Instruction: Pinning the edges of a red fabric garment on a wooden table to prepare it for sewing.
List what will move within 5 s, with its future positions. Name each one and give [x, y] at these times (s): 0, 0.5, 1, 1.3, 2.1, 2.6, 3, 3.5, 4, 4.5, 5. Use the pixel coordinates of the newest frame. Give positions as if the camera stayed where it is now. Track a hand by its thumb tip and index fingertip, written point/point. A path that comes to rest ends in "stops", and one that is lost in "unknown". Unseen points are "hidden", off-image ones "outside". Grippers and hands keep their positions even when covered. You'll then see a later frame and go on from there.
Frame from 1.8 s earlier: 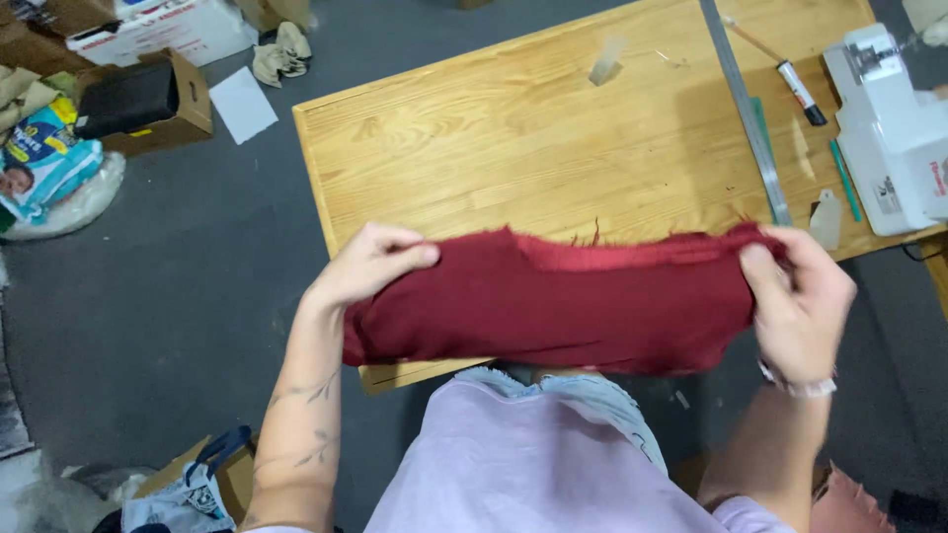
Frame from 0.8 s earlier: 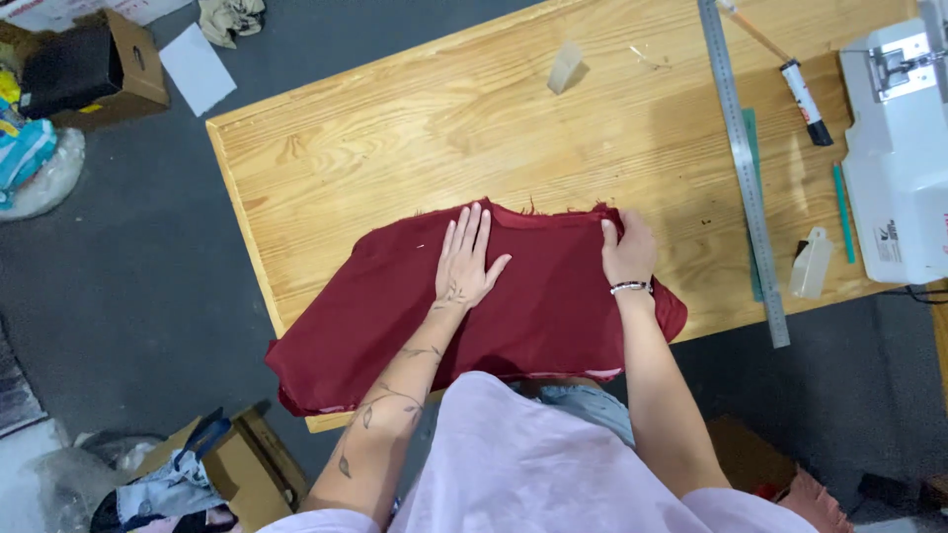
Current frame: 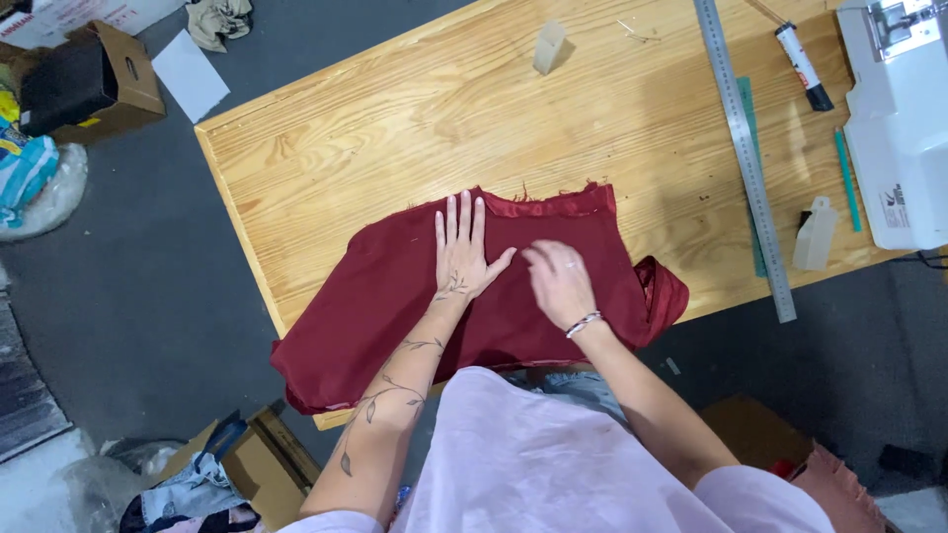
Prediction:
dark red fabric garment: [481, 296] [486, 295] [472, 294] [472, 291] [486, 294] [478, 301] [413, 198] [429, 225] [426, 241] [431, 240] [445, 253]
left hand: [515, 251]/[482, 199] [515, 251]/[481, 199] [572, 292]/[567, 243] [574, 293]/[566, 243] [467, 218]/[454, 196] [363, 260]/[360, 244] [228, 193]/[218, 177] [314, 300]/[327, 296] [466, 341]/[468, 319] [556, 363]/[548, 319] [566, 353]/[550, 317]
right hand: [532, 265]/[524, 249] [564, 252]/[580, 214] [567, 252]/[579, 213] [590, 221]/[595, 207] [595, 211]/[605, 199] [603, 215]/[616, 183] [613, 186]/[643, 146] [563, 306]/[540, 283] [546, 321]/[539, 317] [567, 324]/[550, 326] [592, 257]/[574, 251]

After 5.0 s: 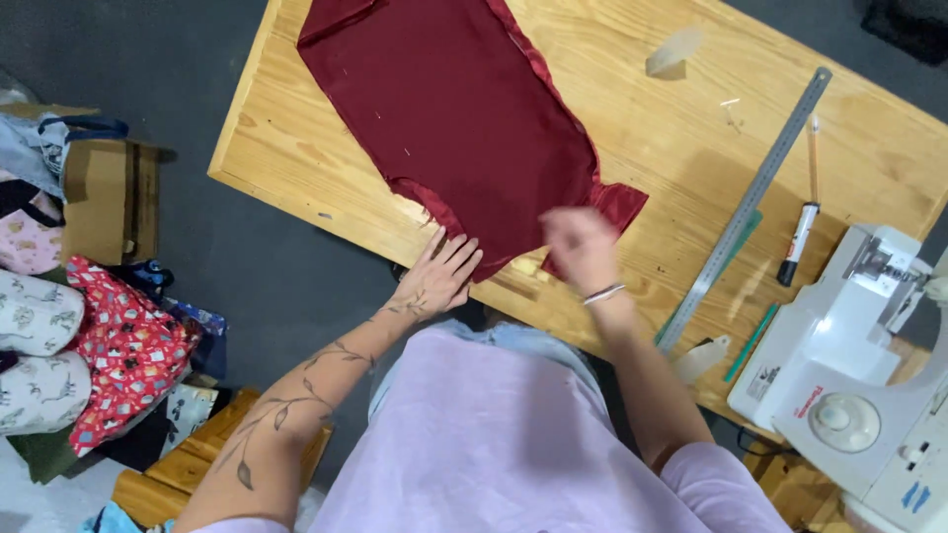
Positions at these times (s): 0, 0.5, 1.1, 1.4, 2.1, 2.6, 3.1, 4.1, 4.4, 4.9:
metal sewing pin: hidden hidden [488, 267] [486, 269] [482, 262] [481, 262] [478, 250] hidden hidden hidden
left hand: [468, 288]/[481, 252] [463, 297]/[479, 255] [461, 302]/[480, 257] [457, 295]/[481, 258] [449, 296]/[478, 260] [448, 289]/[458, 267] [458, 277]/[461, 258] [468, 300]/[491, 260] stops
right hand: [552, 235]/[545, 218] [662, 223]/[672, 225] [488, 271]/[491, 265] [489, 272]/[491, 266] [487, 267]/[488, 264] [486, 263]/[487, 262] [482, 253]/[487, 250] [567, 237]/[566, 235] [721, 151]/[735, 146] [733, 155]/[731, 158]

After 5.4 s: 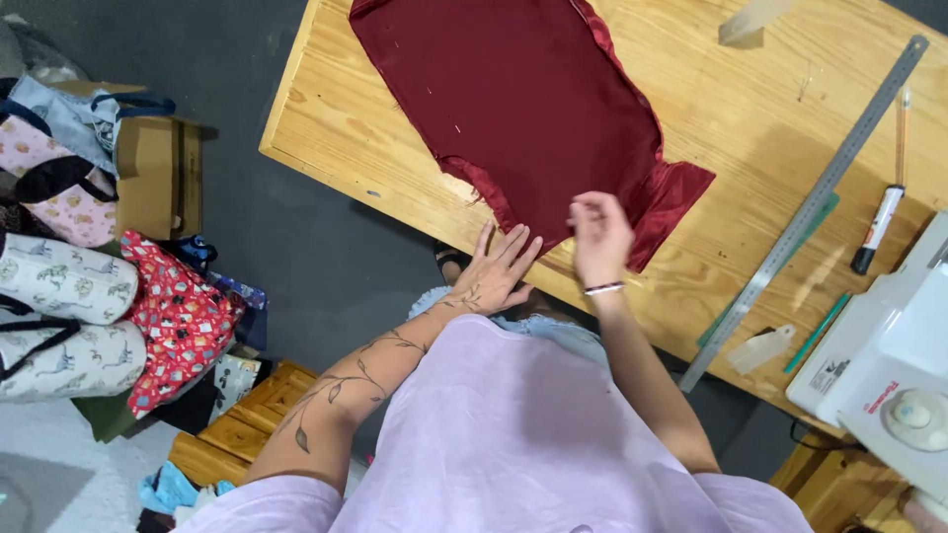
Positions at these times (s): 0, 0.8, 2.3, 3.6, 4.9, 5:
dark red fabric garment: [515, 104] [513, 92] [510, 97] [513, 95] [509, 84] [510, 82]
metal sewing pin: [693, 150] [521, 215] [507, 203] hidden hidden hidden
metal sewing pin: hidden hidden hidden [783, 93] [484, 193] [482, 191]
left hand: [532, 286]/[543, 240] [499, 265]/[514, 214] [491, 241]/[491, 221] [493, 229]/[500, 214] [457, 201]/[472, 163] [457, 200]/[471, 163]
right hand: [578, 204]/[579, 197] [522, 222]/[525, 219] [512, 206]/[517, 205] [776, 97]/[782, 105] [491, 191]/[494, 187] [491, 190]/[494, 186]

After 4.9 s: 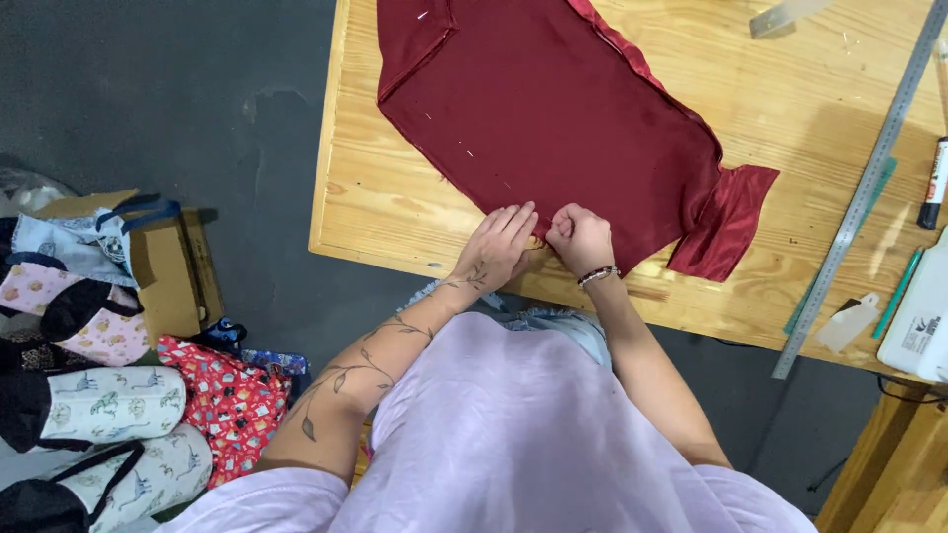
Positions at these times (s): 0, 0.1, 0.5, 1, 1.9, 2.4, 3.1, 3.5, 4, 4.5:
dark red fabric garment: [555, 126] [557, 125] [558, 128] [556, 132] [568, 123] [568, 123] [576, 107] [576, 139] [599, 147] [662, 179]
metal sewing pin: [545, 234] [544, 233] [546, 223] [542, 220] [537, 212] [537, 212] [537, 212] [537, 212] hidden hidden
left hand: [527, 253]/[537, 214] [527, 252]/[537, 215] [525, 252]/[537, 218] [522, 245]/[534, 212] [508, 236]/[527, 213] [508, 185]/[506, 181] [533, 143]/[526, 147] [505, 212]/[489, 209] [584, 307]/[611, 256] [623, 309]/[633, 271]
right hand: [553, 232]/[556, 227] [555, 231]/[557, 227] [551, 227]/[551, 223] [548, 224]/[547, 221] [561, 258]/[585, 234] [622, 249]/[626, 240] [641, 231]/[645, 227] [623, 296]/[608, 293] [651, 291]/[637, 282] [829, 369]/[825, 358]

